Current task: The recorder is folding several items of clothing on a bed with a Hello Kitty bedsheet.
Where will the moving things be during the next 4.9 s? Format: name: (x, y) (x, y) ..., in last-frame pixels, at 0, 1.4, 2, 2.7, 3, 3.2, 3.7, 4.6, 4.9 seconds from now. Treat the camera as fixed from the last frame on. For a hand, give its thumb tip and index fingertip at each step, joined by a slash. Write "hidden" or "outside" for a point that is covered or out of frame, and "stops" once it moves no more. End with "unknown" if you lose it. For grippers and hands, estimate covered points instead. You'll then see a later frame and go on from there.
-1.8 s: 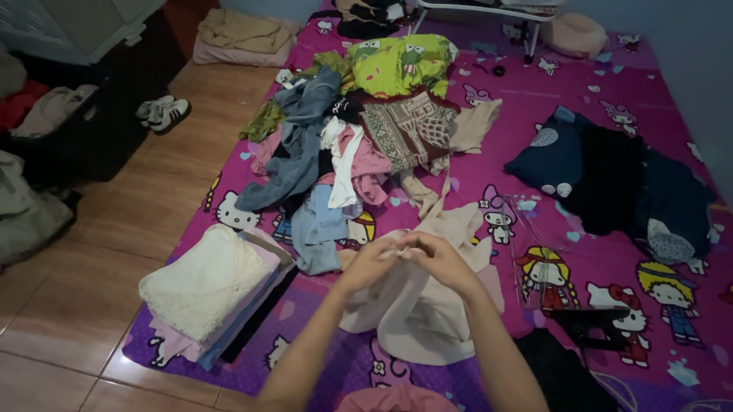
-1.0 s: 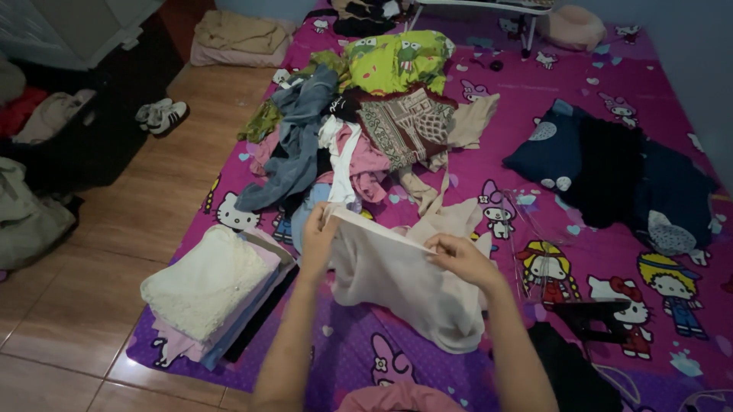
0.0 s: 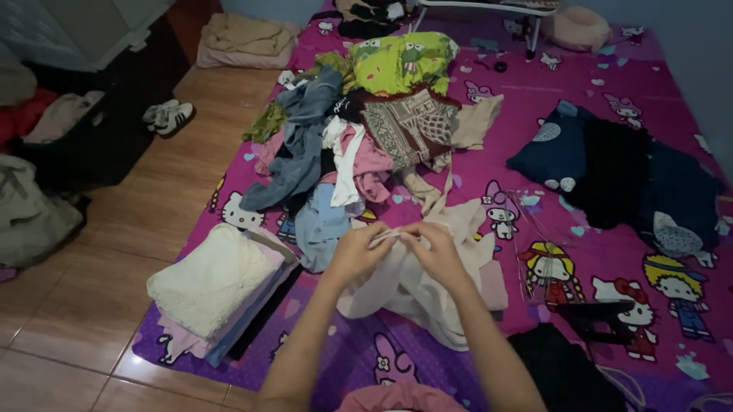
cream sheer scarf: (415, 275) (415, 274) (419, 271) (415, 275) (413, 275) (413, 275) (414, 273) (403, 247) (404, 151)
left hand: (390, 240)/(389, 232) (378, 241)/(384, 250) (362, 254)/(370, 257) (392, 261)/(392, 254) (391, 255)/(392, 252) (393, 256)/(391, 249) (378, 264)/(383, 249) (283, 216)/(295, 216) (250, 89)/(251, 62)
right hand: (403, 239)/(400, 232) (403, 249)/(399, 244) (405, 267)/(402, 269) (401, 258)/(397, 256) (406, 252)/(402, 249) (405, 250)/(406, 231) (432, 228)/(428, 224) (566, 189)/(563, 189) (621, 121)/(606, 114)

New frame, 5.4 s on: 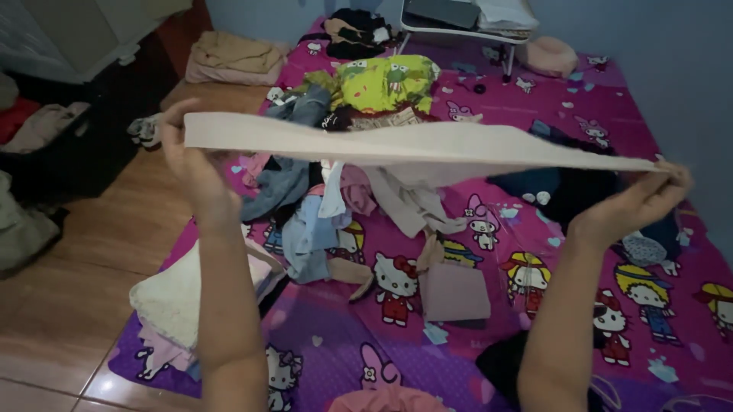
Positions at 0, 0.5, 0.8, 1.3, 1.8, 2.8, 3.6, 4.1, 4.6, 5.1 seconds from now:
cream sheer scarf: (407, 154) (411, 210) (421, 222) (424, 226) (399, 238) (452, 253) (403, 247) (418, 250) (383, 249) (392, 290)
left hand: (192, 117)/(192, 105) (246, 182)/(258, 169) (277, 213)/(282, 188) (298, 216)/(306, 200) (388, 252)/(382, 243) (290, 225)/(290, 210) (373, 214)/(382, 193) (301, 225)/(306, 217) (289, 197)/(294, 197) (378, 272)/(380, 274)
right hand: (666, 173)/(652, 169) (646, 190)/(641, 190) (645, 207)/(642, 207) (588, 206)/(586, 202) (431, 259)/(436, 221) (717, 241)/(707, 232) (442, 209)/(435, 201) (521, 197)/(514, 193) (482, 180)/(482, 188) (412, 273)/(415, 277)

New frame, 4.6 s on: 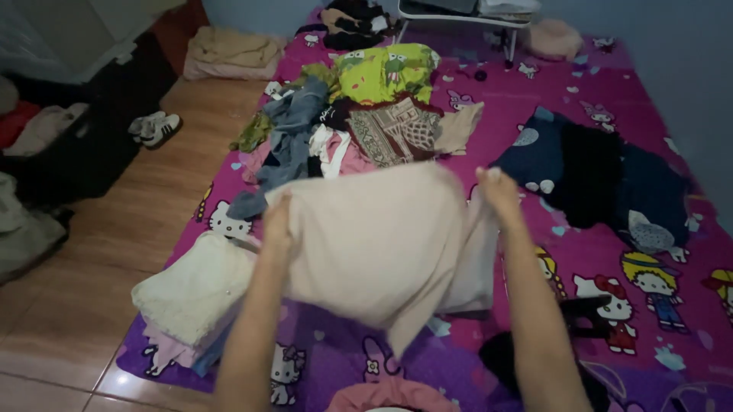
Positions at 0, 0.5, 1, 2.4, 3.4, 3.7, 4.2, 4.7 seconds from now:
cream sheer scarf: (384, 243) (394, 284) (405, 279) (336, 236) (364, 202) (367, 202) (356, 186) (376, 253)
left hand: (288, 193)/(292, 193) (379, 267)/(381, 268) (373, 284)/(374, 279) (226, 154)/(236, 154) (197, 165)/(206, 162) (247, 159)/(248, 158) (224, 146)/(234, 140) (242, 301)/(251, 296)
right hand: (483, 171)/(483, 179) (414, 267)/(417, 270) (388, 299)/(385, 286) (470, 241)/(474, 230) (552, 166)/(541, 156) (518, 156)/(514, 143) (542, 142)/(537, 136) (570, 275)/(571, 273)

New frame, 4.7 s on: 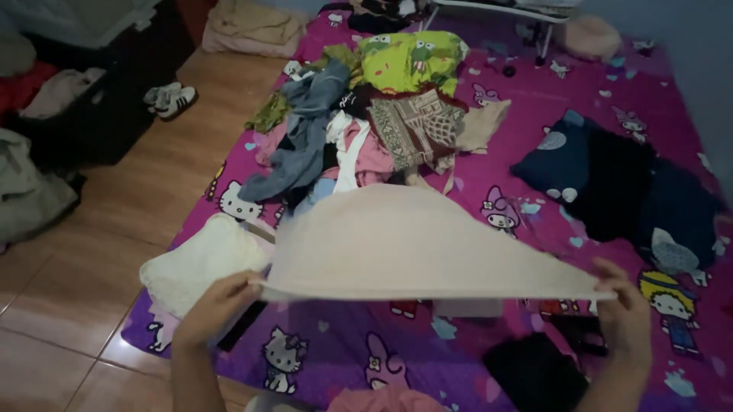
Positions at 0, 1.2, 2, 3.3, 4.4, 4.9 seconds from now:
cream sheer scarf: (395, 250) (377, 240) (398, 235) (384, 270) (407, 272) (470, 267)
left hand: (256, 287)/(265, 282) (306, 273)/(287, 286) (384, 303)/(387, 273) (364, 280)/(360, 264) (380, 279)/(376, 281) (444, 275)/(440, 251)
right hand: (598, 290)/(599, 289) (461, 258)/(480, 249) (445, 244)/(447, 235) (408, 286)/(401, 278) (430, 278)/(432, 273) (489, 276)/(504, 258)

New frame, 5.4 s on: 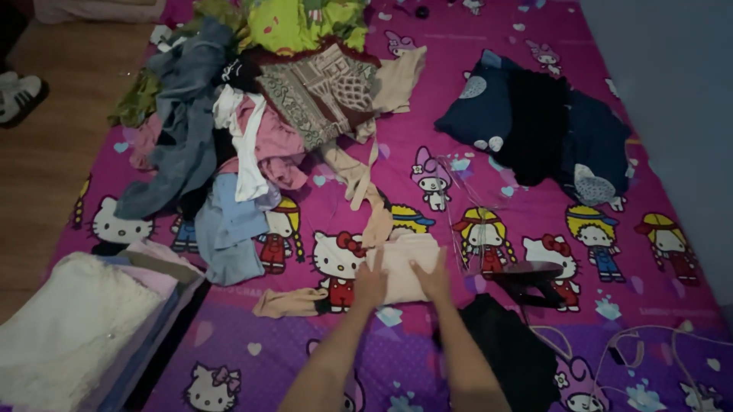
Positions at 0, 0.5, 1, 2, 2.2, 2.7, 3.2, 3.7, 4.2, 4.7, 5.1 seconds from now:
cream sheer scarf: (405, 268) (430, 272) (435, 279) stops
beige sock with dark sole: (292, 302) (292, 302) (301, 312) (316, 303) (312, 305) (318, 297) (343, 288) (334, 303) (319, 303) (333, 300) (348, 292)
beige sock with dark sole: (377, 223) (377, 223) (377, 223) (314, 269) (312, 277) (315, 262) (323, 271) (323, 287) (314, 308) (331, 304) (348, 294)
left hand: (387, 274)/(381, 248) (389, 276)/(391, 263) (291, 307)/(287, 294) (292, 287)/(301, 283) (295, 272)/(305, 267) (304, 269)/(304, 266) (316, 313)/(316, 293) (326, 295)/(330, 286) (344, 306)/(340, 289) (322, 291)/(326, 290) (350, 298)/(352, 298)
right hand: (409, 263)/(442, 245) (437, 268)/(470, 251) (309, 329)/(298, 291) (334, 285)/(327, 277) (328, 302)/(328, 270) (333, 271)/(330, 261) (355, 279)/(352, 267) (340, 304)/(332, 293) (353, 276)/(360, 273) (336, 297)/(339, 287) (370, 289)/(369, 276)

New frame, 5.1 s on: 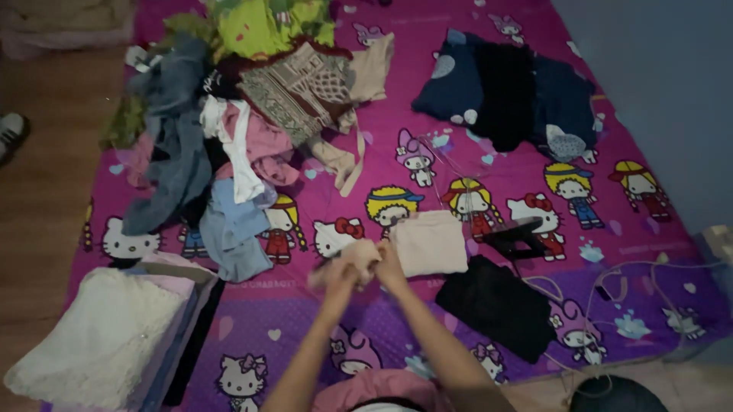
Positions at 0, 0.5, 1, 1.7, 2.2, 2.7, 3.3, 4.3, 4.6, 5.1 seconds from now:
beige sock with dark sole: (355, 263) (400, 256) (501, 313) (505, 318) (533, 312) stops
beige sock with dark sole: (355, 263) (400, 256) (501, 313) (505, 318) (533, 312) stops
maroon patterned fringed mat: (297, 92) (297, 92) (297, 92) (297, 92) (297, 92) (297, 92) (290, 85) (293, 262) (278, 221) (308, 262)
left hand: (357, 268)/(359, 268) (398, 275)/(400, 250) (472, 307)/(475, 278) (392, 276)/(392, 255) (283, 274)/(267, 249) (265, 257)/(258, 239) (261, 263)/(256, 245) (287, 289)/(252, 266) (266, 253)/(261, 233) (286, 236)/(287, 198)
right hand: (374, 262)/(372, 250) (417, 269)/(428, 240) (498, 316)/(525, 305) (479, 277)/(483, 266) (350, 244)/(344, 236) (312, 172)/(314, 165) (316, 120)/(312, 115) (314, 247)/(309, 233) (349, 207)/(340, 198) (368, 191)/(353, 173)

